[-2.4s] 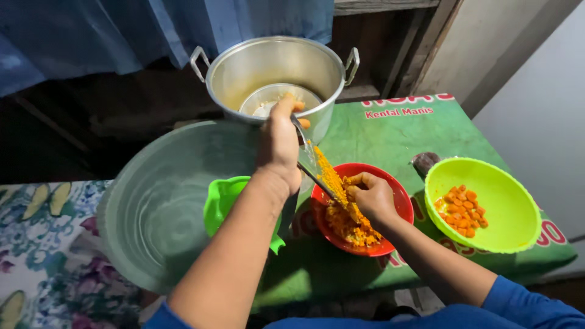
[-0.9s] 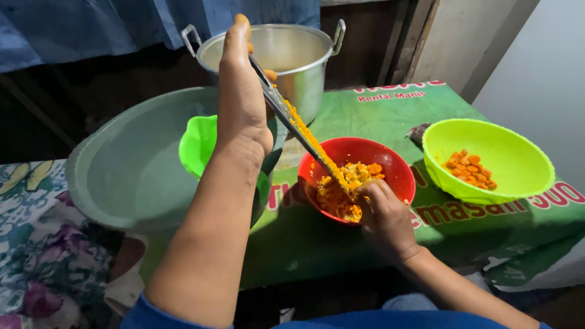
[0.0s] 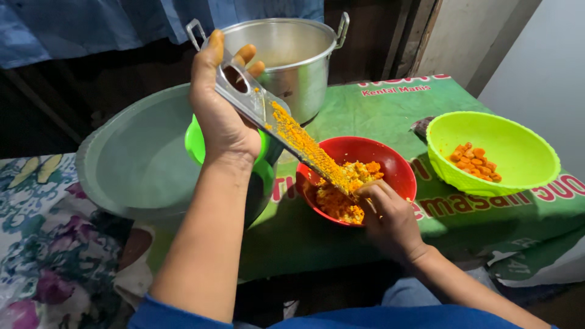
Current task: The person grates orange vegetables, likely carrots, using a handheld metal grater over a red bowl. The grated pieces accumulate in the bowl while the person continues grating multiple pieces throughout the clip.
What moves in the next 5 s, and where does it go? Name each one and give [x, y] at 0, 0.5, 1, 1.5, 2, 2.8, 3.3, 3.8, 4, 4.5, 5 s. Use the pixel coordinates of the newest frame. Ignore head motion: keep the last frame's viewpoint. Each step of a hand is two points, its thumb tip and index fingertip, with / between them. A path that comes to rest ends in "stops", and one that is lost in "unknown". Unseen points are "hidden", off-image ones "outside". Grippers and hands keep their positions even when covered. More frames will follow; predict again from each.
flat metal hand grater: [285, 128] [273, 130] [272, 130] [273, 129] [280, 127] [280, 123] [280, 122] [282, 123] [281, 124] [279, 126] [284, 124]
small orange vegetable piece: [358, 192] [333, 166] [341, 167] [341, 171] [348, 173] [311, 126] [315, 134] [318, 135] [339, 151] [343, 159] [359, 177]
left hand: [208, 43]/[226, 40] [199, 72]/[206, 44] [229, 90]/[230, 77] [232, 88]/[198, 59] [242, 79]/[195, 49] [252, 83]/[230, 68] [255, 83]/[247, 74] [257, 84]/[249, 78] [255, 83]/[247, 78] [250, 81]/[248, 79] [246, 76]/[207, 51]
right hand: [364, 201]/[363, 195] [335, 167]/[334, 163] [337, 169]/[338, 163] [350, 171]/[344, 163] [352, 180]/[347, 169] [323, 136]/[311, 124] [328, 146]/[320, 136] [329, 144]/[323, 135] [340, 154]/[336, 147] [352, 161]/[346, 155] [366, 190]/[361, 178]

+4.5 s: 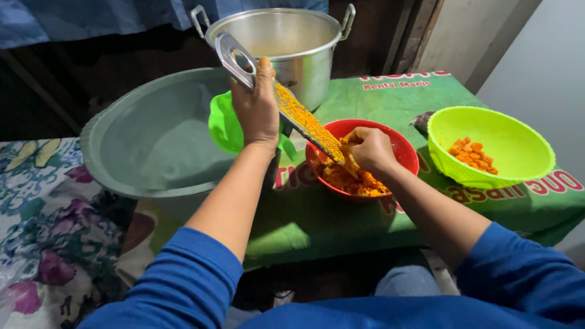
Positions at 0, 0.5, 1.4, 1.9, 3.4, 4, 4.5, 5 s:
flat metal hand grater: [288, 107] [294, 103] [292, 97] [294, 100] [294, 94] stops
small orange vegetable piece: [346, 143] [361, 159] [334, 127] [324, 114] [352, 152] [337, 137] [333, 133] [330, 130]
left hand: [263, 62]/[260, 60] [262, 54]/[223, 30] [270, 59]/[241, 38] [272, 61]/[242, 39] [279, 43]/[250, 27] [283, 52]/[252, 32] stops
right hand: [354, 146]/[349, 140] [368, 172]/[363, 161] [333, 127]/[331, 123] [334, 118]/[325, 111] [356, 160]/[352, 159] [339, 140]/[333, 135] [334, 134]/[330, 130] [332, 130]/[328, 127]

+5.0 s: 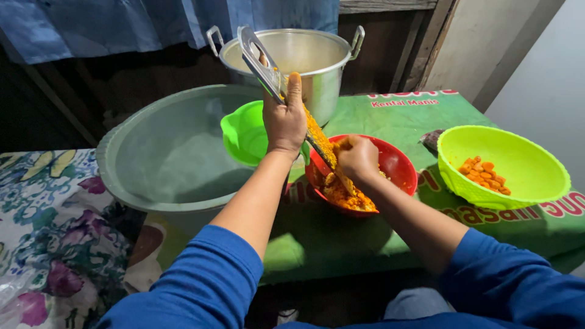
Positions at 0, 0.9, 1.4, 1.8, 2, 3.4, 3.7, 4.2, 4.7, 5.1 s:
small orange vegetable piece: [336, 147] [336, 145] [336, 147] [332, 141] [339, 150] [334, 139] [315, 110] [311, 109] [339, 142] [327, 124]
left hand: [295, 76]/[267, 55] [294, 77]/[267, 59] [298, 79]/[268, 59] [296, 77]/[267, 59] [272, 72]/[281, 64] [295, 85]/[282, 67] stops
right hand: [338, 147]/[335, 145] [339, 145]/[335, 144] [340, 146]/[335, 143] [338, 144]/[332, 138] [341, 155]/[338, 150] [334, 141]/[330, 137] [325, 124]/[313, 115] [322, 120]/[310, 110] [336, 146]/[338, 143] [326, 128]/[324, 129]

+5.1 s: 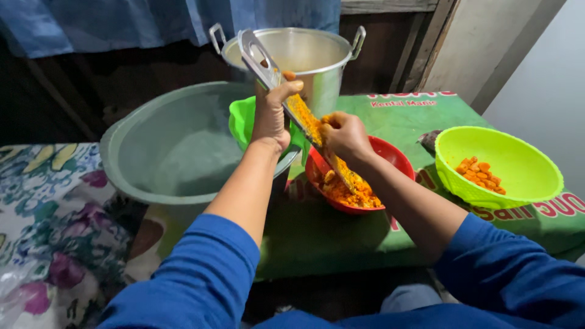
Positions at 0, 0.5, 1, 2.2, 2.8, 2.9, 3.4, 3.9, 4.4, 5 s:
lime green plastic colander bowl: [497, 167] [497, 167] [497, 167] [497, 167] [497, 167] [497, 167] [497, 167] [497, 167] [498, 163] [469, 168]
small orange vegetable piece: [324, 122] [328, 131] [337, 140] [342, 137] [330, 120] [319, 105] [321, 111] [350, 136] [455, 126] hidden
left hand: [295, 86]/[282, 67] [298, 85]/[283, 69] [298, 86]/[282, 69] [290, 71]/[277, 56] [292, 73]/[276, 59] [292, 73]/[278, 56] [291, 74]/[278, 56] [293, 72]/[281, 58] stops
right hand: [324, 127]/[322, 128] [324, 129]/[322, 133] [335, 143]/[334, 140] [340, 145]/[338, 138] [325, 132]/[325, 123] [320, 120]/[317, 108] [322, 125]/[320, 117] [352, 156]/[349, 138] [449, 137]/[458, 128] [447, 165]/[444, 160]

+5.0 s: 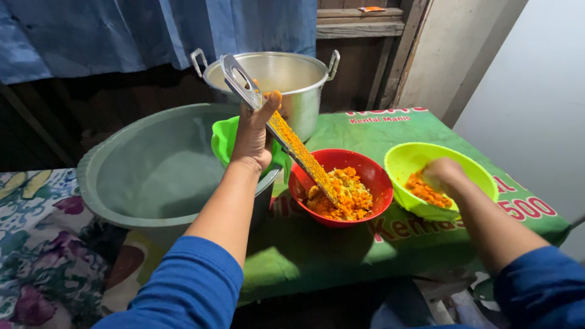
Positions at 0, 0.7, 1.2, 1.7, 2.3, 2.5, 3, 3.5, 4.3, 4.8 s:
small orange vegetable piece: hidden hidden hidden [411, 185] [346, 158] [307, 137] [298, 129] [296, 127] [315, 157] [324, 165]
left hand: [276, 97]/[261, 80] [277, 96]/[268, 87] [276, 98]/[263, 82] [276, 99]/[260, 82] [266, 94]/[260, 84] [271, 102]/[262, 84] [273, 106]/[269, 96] [271, 109]/[264, 93] [269, 103]/[268, 94] [243, 89]/[237, 70]
right hand: [424, 178]/[422, 174] [433, 198]/[436, 196] [416, 167]/[411, 162] [415, 201]/[409, 194] [344, 160]/[342, 157] [304, 144]/[303, 139] [302, 138]/[300, 134] [302, 136]/[300, 133] [321, 162]/[315, 159] [330, 170]/[324, 166]

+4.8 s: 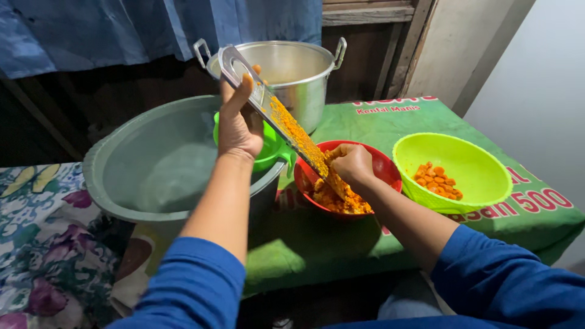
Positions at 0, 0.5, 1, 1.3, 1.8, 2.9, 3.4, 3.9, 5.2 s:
small orange vegetable piece: [330, 156] [334, 155] [297, 108] [318, 140] [328, 151] [307, 125] [311, 129] [310, 130] [332, 154]
left hand: [245, 80]/[239, 59] [220, 88]/[207, 48] [274, 100]/[269, 77] [277, 95]/[267, 76] [276, 102]/[264, 74] stops
right hand: [336, 162]/[329, 158] [339, 164]/[333, 158] [300, 117]/[297, 111] [319, 143]/[318, 141] [328, 156]/[327, 151] [308, 134]/[304, 129] [311, 137]/[309, 133] [314, 139]/[311, 134] [330, 156]/[331, 154]

